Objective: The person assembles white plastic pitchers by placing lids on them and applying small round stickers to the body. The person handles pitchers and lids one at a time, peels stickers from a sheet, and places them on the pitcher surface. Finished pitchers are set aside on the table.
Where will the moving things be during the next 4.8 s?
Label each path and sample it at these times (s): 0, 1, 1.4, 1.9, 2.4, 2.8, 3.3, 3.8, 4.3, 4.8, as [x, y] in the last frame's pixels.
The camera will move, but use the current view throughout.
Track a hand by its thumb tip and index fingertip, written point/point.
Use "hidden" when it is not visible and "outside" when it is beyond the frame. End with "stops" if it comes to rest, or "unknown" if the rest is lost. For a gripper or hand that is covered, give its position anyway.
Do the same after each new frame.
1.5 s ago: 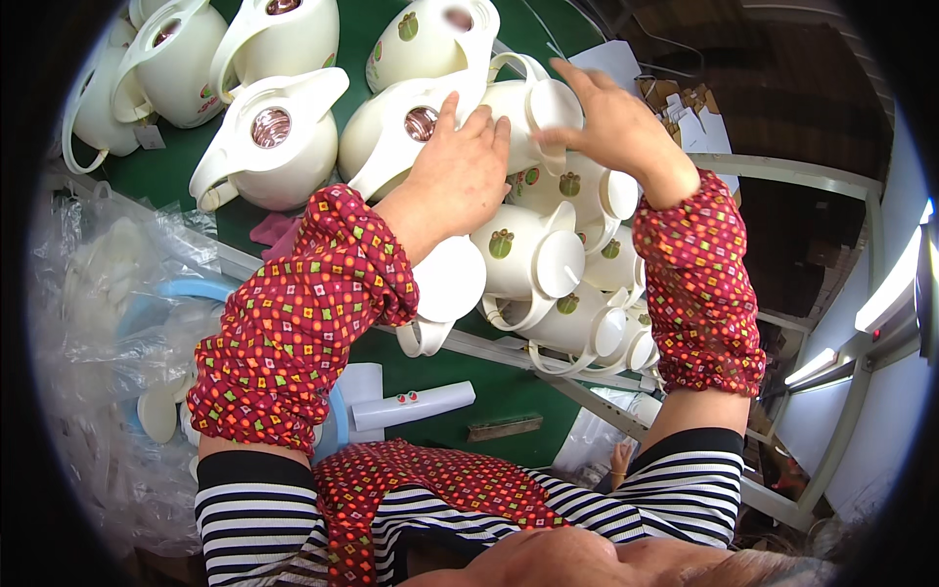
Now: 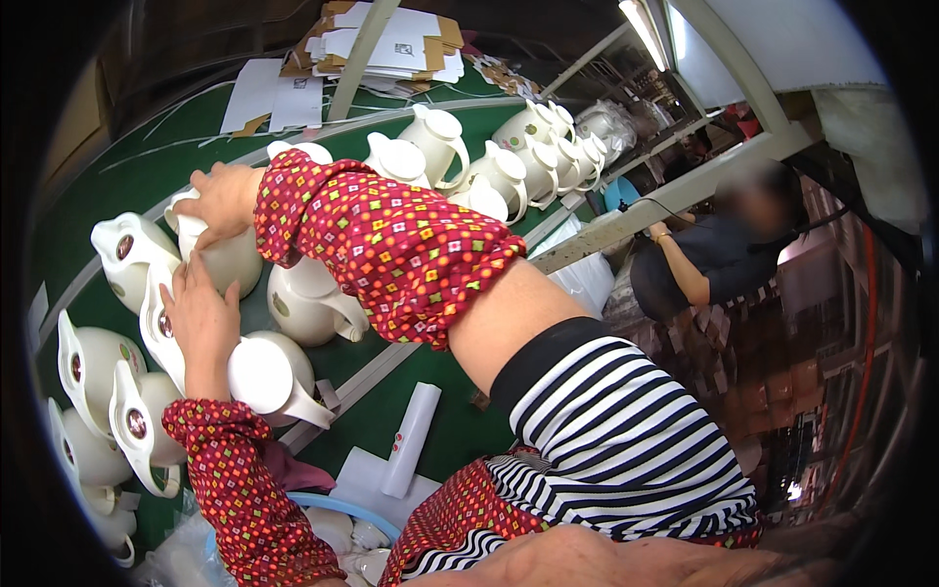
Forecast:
white pitcher with green motif: [223, 254] [234, 274] [230, 271] [226, 276] [224, 262] [255, 270] stops
round white pitcher lid: [191, 217] [229, 245] [220, 245] [206, 241] [219, 230] [253, 237] stops
curled, nearly empty sticker sheet: [411, 439] [411, 439] [411, 439] [411, 439] [411, 439] [411, 439] [411, 439] [407, 424] [468, 457] [509, 549]
small round red-green sticker: [399, 437] hidden hidden hidden hidden hidden hidden hidden [446, 464] [462, 493]
small round red-green sticker: [396, 446] hidden hidden hidden hidden hidden hidden hidden [439, 474] [484, 538]
left hand: [229, 288]/[193, 252] [217, 294]/[207, 225] [216, 295]/[201, 227] [209, 281]/[183, 222] [198, 272]/[187, 203] [186, 273]/[182, 204] [411, 471]/[382, 438] [411, 458]/[372, 445] [449, 482]/[429, 475] [472, 540]/[469, 537]
right hand: [198, 255]/[181, 212] [242, 287]/[217, 224] [219, 284]/[235, 216] [209, 263]/[207, 212] [208, 268]/[228, 196] [430, 404]/[426, 377] [466, 443]/[460, 425] [415, 397]/[414, 375] [489, 416]/[483, 412] [501, 515]/[493, 518]

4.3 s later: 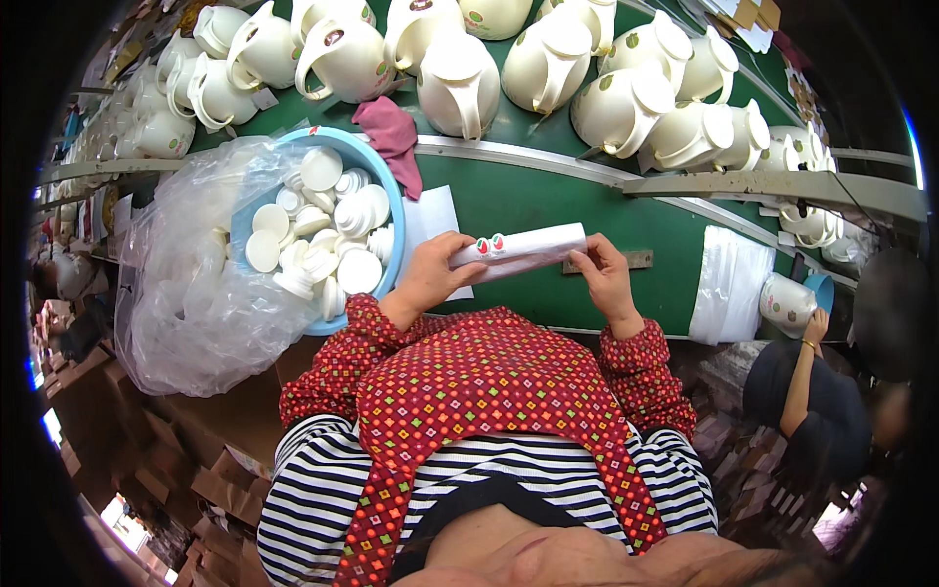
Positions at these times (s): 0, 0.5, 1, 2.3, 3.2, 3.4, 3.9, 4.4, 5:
curled, nearly empty sticker sheet: [519, 249] [447, 300] [472, 269] [468, 222] [476, 214] [478, 196] [496, 232] stops
small round red-green sticker: [497, 244] [482, 245] [458, 248] hidden hidden hidden [539, 183] [563, 208] [573, 248]
small round red-green sticker: [483, 247] [448, 284] [442, 267] [452, 216] [461, 207] [459, 207] [490, 216] [520, 234] [533, 266]
left hand: [482, 267]/[475, 244] [434, 291]/[436, 282] [461, 294]/[467, 274] [466, 240]/[472, 223] [473, 225]/[463, 194] [473, 223]/[460, 189] [482, 227]/[484, 203] [414, 52]/[396, 27] [464, 87]/[483, 83]
right hand: [571, 255]/[570, 248] [482, 293]/[474, 271] [463, 283]/[479, 240] [474, 236]/[499, 178] [485, 223]/[503, 191] [482, 220]/[509, 184] [501, 232]/[538, 184] [528, 243]/[560, 205] [544, 274]/[572, 248]

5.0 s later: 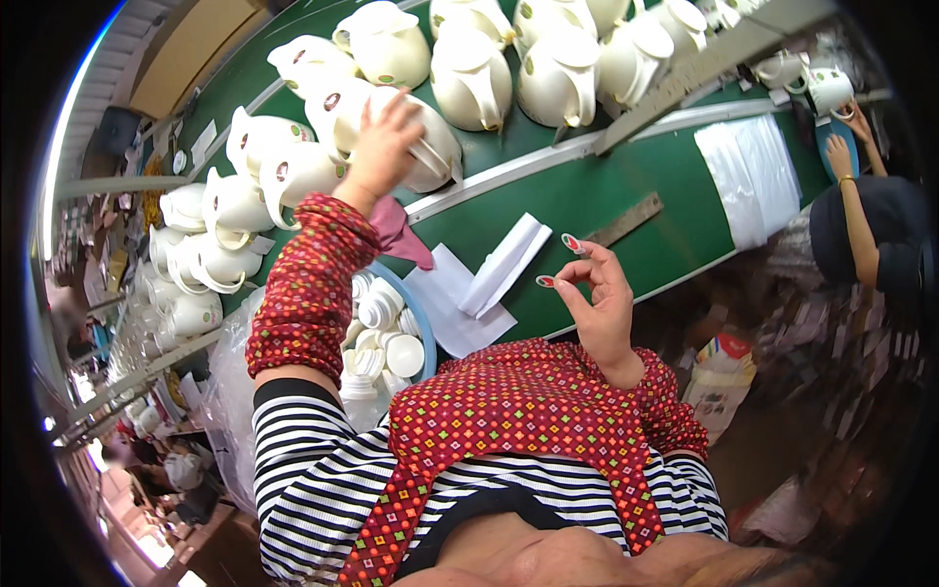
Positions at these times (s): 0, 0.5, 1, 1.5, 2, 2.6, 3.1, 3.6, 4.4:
white lidded pitcher: [412, 144] [438, 147] [424, 147] stops
white lidless pitcher with tag: [342, 114] [342, 114] [342, 114] [356, 114] [279, 121] [433, 343] [427, 365] [426, 365] [251, 227]
small round red-green sticker: [572, 244] [605, 258] [568, 256] [561, 263] [570, 224] [494, 266] [476, 278] [473, 271] [511, 248]
small round red-green sticker: [546, 280] [579, 290] [546, 290] [538, 302] [546, 277] [502, 340] [486, 351] [479, 344] hidden
left hand: [405, 152]/[418, 140] [441, 175]/[455, 152] [426, 165]/[450, 114] [331, 125]/[352, 83] [274, 134]/[258, 85] [360, 345]/[359, 321] [369, 399]/[357, 370] [376, 405]/[358, 377] [259, 263]/[226, 243]
right hand: [560, 282]/[572, 245] [590, 293]/[604, 260] [557, 294]/[567, 256] [549, 303]/[561, 264] [554, 279]/[563, 226] [506, 329]/[503, 269] [487, 350]/[488, 280] [483, 344]/[482, 272] [519, 269]/[515, 243]

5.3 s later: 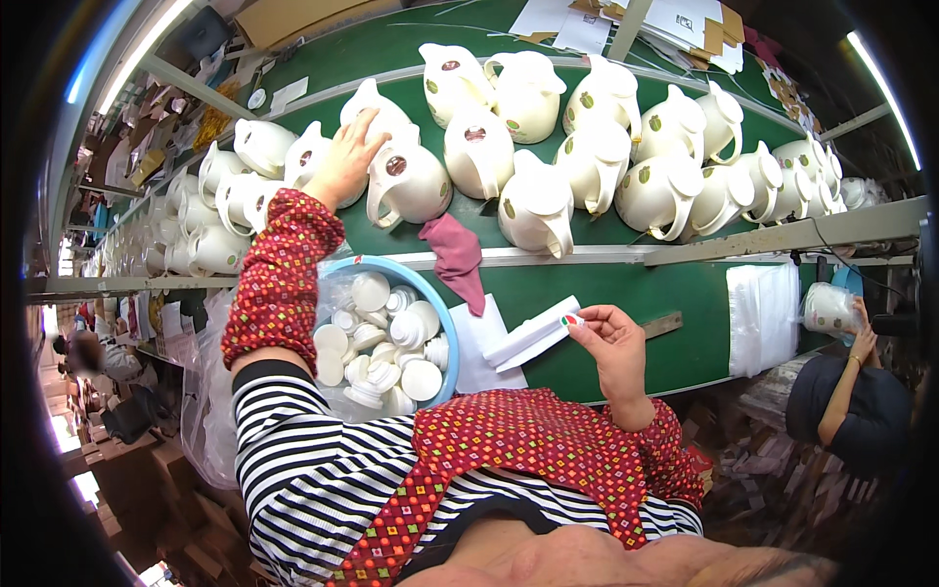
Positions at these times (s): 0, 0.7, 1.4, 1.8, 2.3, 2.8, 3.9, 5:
white lidless pitcher with tag: [408, 181] [406, 217] [444, 348] [437, 343] [436, 338] [417, 307] [407, 193] [430, 181]
pink cloth: [456, 255] [456, 255] [456, 255] [456, 255] [456, 255] [456, 255] [444, 268] [396, 316]
small round red-green sticker: [572, 320] [556, 335] [500, 378] [493, 365] [493, 355] [472, 327] hidden hidden
left hand: [365, 156]/[393, 136] [349, 196]/[356, 188] [369, 361]/[374, 330] [368, 368]/[372, 340] [362, 367]/[363, 337] [341, 336]/[343, 297] [396, 214]/[394, 193] [401, 331]/[394, 303]
right hand: [572, 326]/[577, 310] [565, 341]/[564, 335] [507, 380]/[510, 380] [496, 366]/[503, 366] [507, 354]/[528, 328] [482, 341]/[494, 285] [473, 270]/[460, 248] [478, 332]/[480, 297]

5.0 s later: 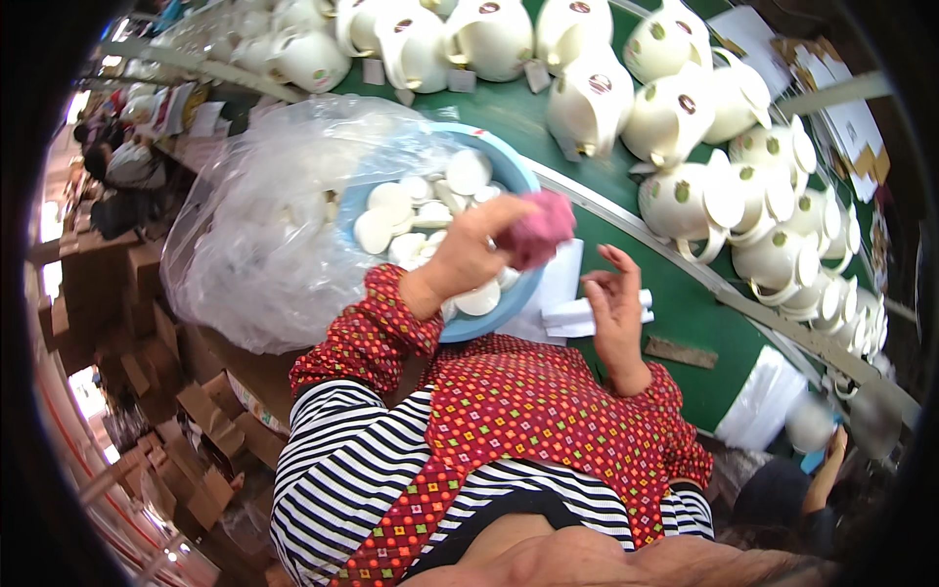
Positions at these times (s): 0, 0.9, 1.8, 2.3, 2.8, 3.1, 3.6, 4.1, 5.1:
curled, nearly empty sticker sheet: [590, 314] [625, 315] [637, 285] [685, 265] stops
full sheet of red-green stickers: [552, 295] [552, 295] [552, 295] [580, 299] [607, 285] [633, 297] [663, 311] [624, 235] [634, 303]
left hand: [510, 245]/[529, 211] [577, 326]/[590, 285] [521, 308]/[489, 282] [531, 322]/[542, 313] [516, 300]/[530, 262] [605, 347]/[637, 265] [673, 295]/[719, 229] [544, 168]/[550, 171] [596, 274]/[608, 260]
right hand: [586, 286]/[604, 251] [639, 306]/[639, 305] [638, 317]/[641, 318] [636, 281]/[598, 298] [658, 295]/[652, 277] [652, 299]/[638, 283] [715, 262]/[701, 233] [665, 320]/[717, 268] [623, 290]/[631, 273]

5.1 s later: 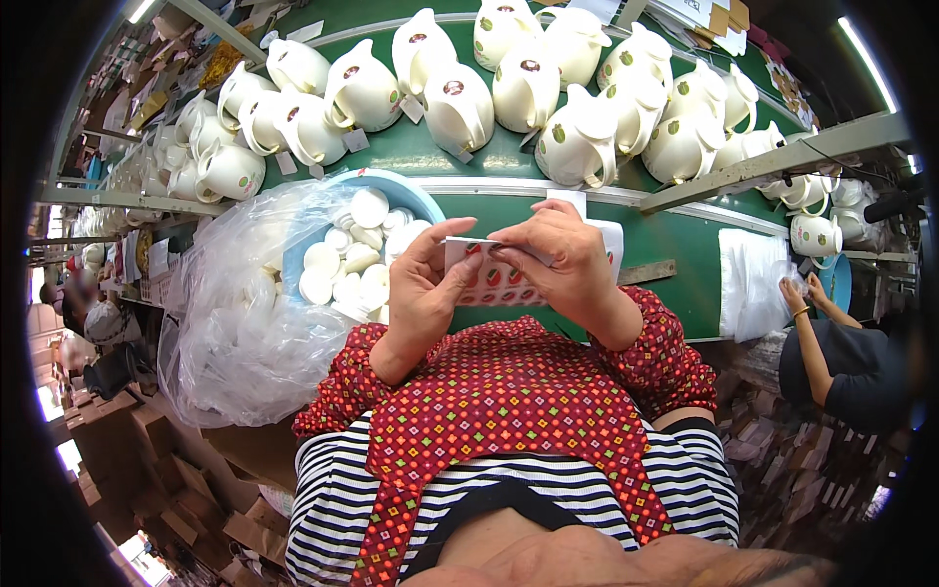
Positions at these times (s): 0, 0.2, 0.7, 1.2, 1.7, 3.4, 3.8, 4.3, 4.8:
full sheet of red-green stickers: [525, 266] [529, 264] [530, 265] [528, 251] [509, 251] [506, 292] [507, 286] [527, 260] [527, 260]
small round red-green sticker: hidden [493, 243] [492, 247] [492, 242] [496, 239] [500, 222] [505, 230] [583, 218] [622, 241]
small round red-green sticker: hidden [470, 246] [470, 249] [467, 247] [475, 251] [485, 246] [487, 258] [555, 252] [588, 265]
left hand: [469, 255]/[476, 236] [453, 242]/[475, 251] [449, 239]/[476, 253] [446, 243]/[474, 250] [453, 248]/[480, 247] [469, 243]/[490, 255] [468, 222]/[490, 244] [486, 210]/[474, 190] [469, 113]/[460, 93]
right hand: [503, 257]/[498, 237] [502, 250]/[497, 232] [511, 263]/[498, 240] [503, 261]/[501, 225] [500, 252]/[501, 227] [497, 257]/[492, 227] [499, 262]/[509, 231] [564, 257]/[585, 218] [597, 273]/[623, 241]

